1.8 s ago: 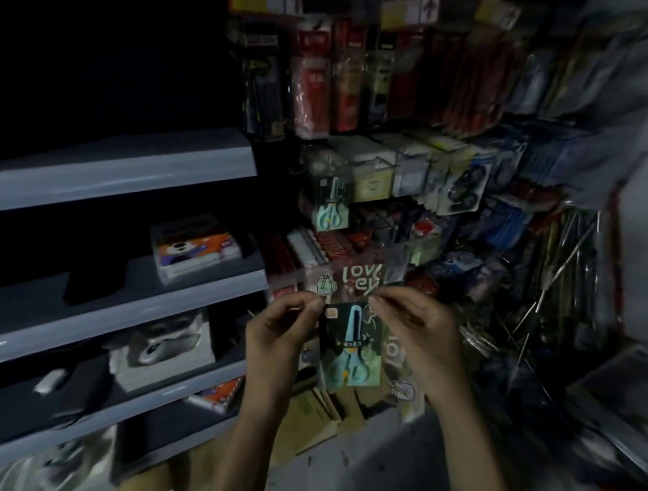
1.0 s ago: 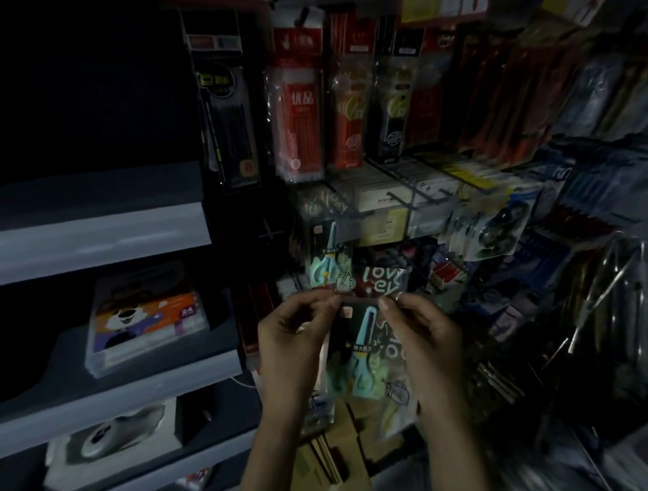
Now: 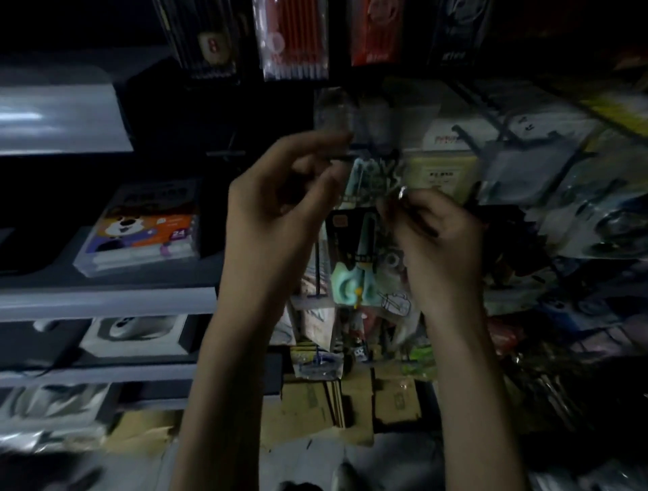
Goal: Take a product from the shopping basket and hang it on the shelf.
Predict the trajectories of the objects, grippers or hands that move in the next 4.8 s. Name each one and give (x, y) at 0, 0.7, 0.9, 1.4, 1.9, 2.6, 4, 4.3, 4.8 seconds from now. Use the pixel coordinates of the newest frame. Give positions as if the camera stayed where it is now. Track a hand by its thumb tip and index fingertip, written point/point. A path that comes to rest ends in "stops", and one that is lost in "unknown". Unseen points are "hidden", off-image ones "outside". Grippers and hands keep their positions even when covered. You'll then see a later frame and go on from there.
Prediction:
teal scissors pack: (362, 243) (366, 242) (367, 233) (355, 226) (360, 223) (364, 226) (356, 215) (357, 202) (352, 201)
purple scissors pack: (400, 294) (406, 279) (410, 277) (385, 271) (391, 270) (408, 279) (392, 279) (387, 266) hidden
left hand: (341, 172)/(348, 146) (330, 182)/(336, 151) (330, 184)/(336, 151) (336, 190)/(336, 148) (324, 199)/(334, 175) (327, 250)/(330, 242) (334, 220)/(323, 223) (335, 208)/(324, 211) (335, 216)/(320, 207)
right hand: (386, 200)/(386, 199) (389, 196)/(390, 199) (395, 188)/(397, 192) (383, 178)/(383, 182) (386, 177)/(386, 181) (392, 194)/(389, 194) (369, 205)/(385, 222) (371, 193)/(389, 211) (354, 206)/(381, 203)

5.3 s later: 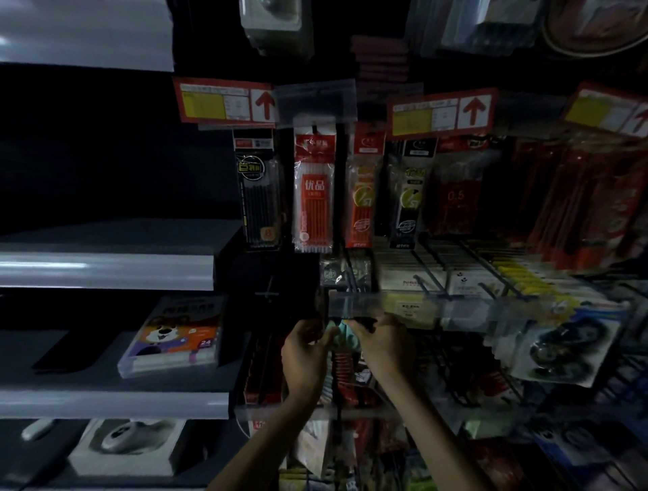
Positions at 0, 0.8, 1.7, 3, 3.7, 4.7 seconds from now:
teal scissors pack: (345, 322) (337, 335) (337, 335) (337, 335) (337, 335) hidden
purple scissors pack: hidden (389, 383) (366, 414) (374, 386) (373, 368) (354, 353)
left hand: (336, 328)/(324, 323) (337, 346)/(316, 324) (342, 441)/(346, 419) (337, 336)/(331, 318) (337, 307)/(341, 289) (334, 308)/(341, 285)
right hand: (351, 317)/(375, 318) (401, 326)/(401, 365) (389, 344)/(384, 374) (385, 344)/(381, 347) (386, 332)/(384, 347) (368, 305)/(363, 309)

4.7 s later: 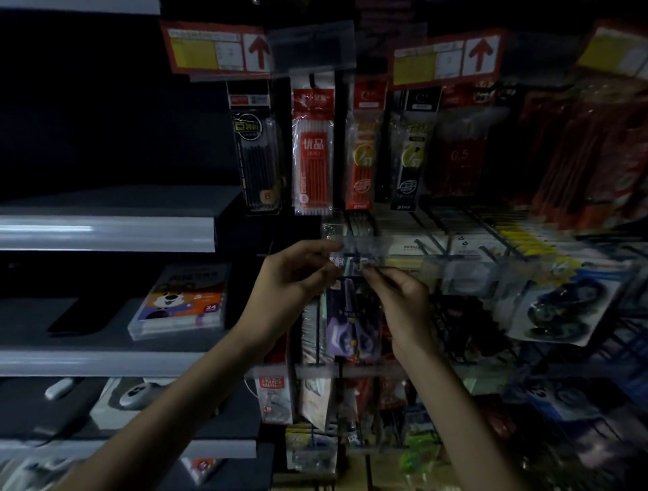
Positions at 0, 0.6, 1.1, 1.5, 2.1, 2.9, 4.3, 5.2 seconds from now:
purple scissors pack: (353, 312) (351, 308) (350, 304) (350, 302) (344, 281) (344, 283) (343, 286) hidden
left hand: (334, 268)/(340, 245) (324, 301)/(317, 282) (323, 309)/(326, 306) (327, 312)/(324, 312) (327, 284)/(323, 286) (331, 297)/(333, 290) (331, 320)/(315, 300) outside
right hand: (367, 267)/(363, 271) (364, 267)/(363, 273) (363, 299)/(373, 291) (358, 307)/(379, 295) (351, 280)/(366, 282) (354, 291)/(359, 282) (353, 314)/(376, 293) outside

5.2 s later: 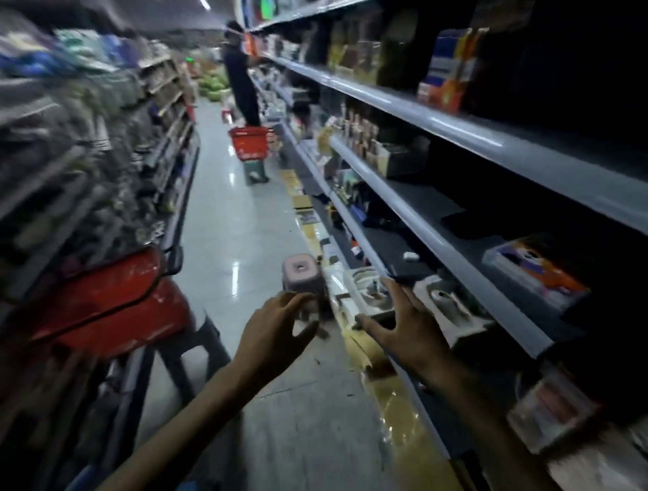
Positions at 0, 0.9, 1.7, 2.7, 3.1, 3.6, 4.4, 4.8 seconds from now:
pink scissors pack: hidden hidden hidden (149, 296) (154, 305) (142, 300) (105, 293) (86, 296)
second teal scissors pack: hidden hidden hidden hidden hidden hidden (128, 294) (152, 314)
left hand: (319, 327)/(318, 300) (135, 295)/(133, 287) (118, 305)/(110, 300) (106, 315)/(104, 325) (104, 315)/(104, 323) (103, 312)/(105, 322) (96, 306)/(93, 306) (89, 304)/(87, 310)
right hand: (356, 317)/(380, 276) (172, 270)/(178, 257) (151, 283)/(149, 276) (147, 301)/(148, 304) (160, 308)/(156, 306) (148, 301)/(147, 305) (123, 289)/(119, 282) (154, 312)/(151, 310)

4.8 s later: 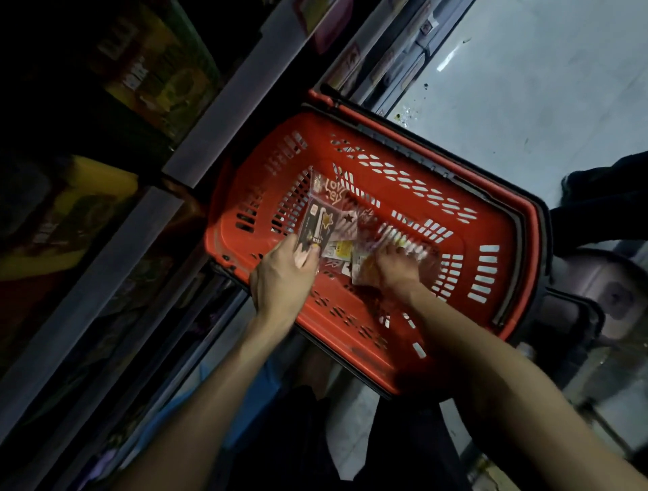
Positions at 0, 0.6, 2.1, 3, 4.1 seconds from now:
pink scissors pack: (320, 221) (317, 219) (471, 120) hidden hidden
second teal scissors pack: (380, 263) (378, 261) (583, 189) hidden hidden
left hand: (314, 246)/(306, 253) (311, 243)/(303, 247) (502, 198)/(489, 159) unknown
right hand: (386, 273)/(382, 250) (387, 270)/(382, 254) (626, 216)/outside unknown

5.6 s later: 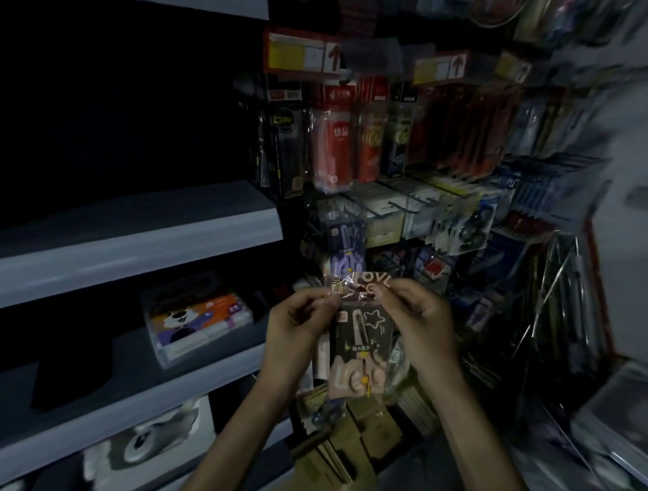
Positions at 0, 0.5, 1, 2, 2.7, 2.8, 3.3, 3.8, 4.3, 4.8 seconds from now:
pink scissors pack: (360, 339) (404, 301) (410, 284) (399, 262) (384, 254) (384, 254) (385, 257) (372, 261) (372, 262) (364, 259)
second teal scissors pack: (398, 359) (439, 320) (444, 302) (416, 276) (397, 270) (397, 271) (397, 272) (402, 272) (415, 291) (399, 290)
left hand: (335, 300)/(339, 298) (379, 267)/(376, 274) (385, 267)/(384, 270) (376, 221)/(379, 213) (367, 221)/(372, 215) (367, 223)/(372, 215) (370, 235)/(376, 231) (364, 268)/(353, 260) (358, 280)/(355, 275) (348, 270)/(349, 271)
right hand: (378, 288)/(374, 289) (415, 263)/(415, 259) (414, 259)/(411, 257) (392, 238)/(392, 236) (379, 230)/(381, 230) (379, 230)/(381, 230) (380, 231)/(378, 229) (381, 232)/(376, 234) (385, 258)/(386, 259) (373, 255)/(378, 258)

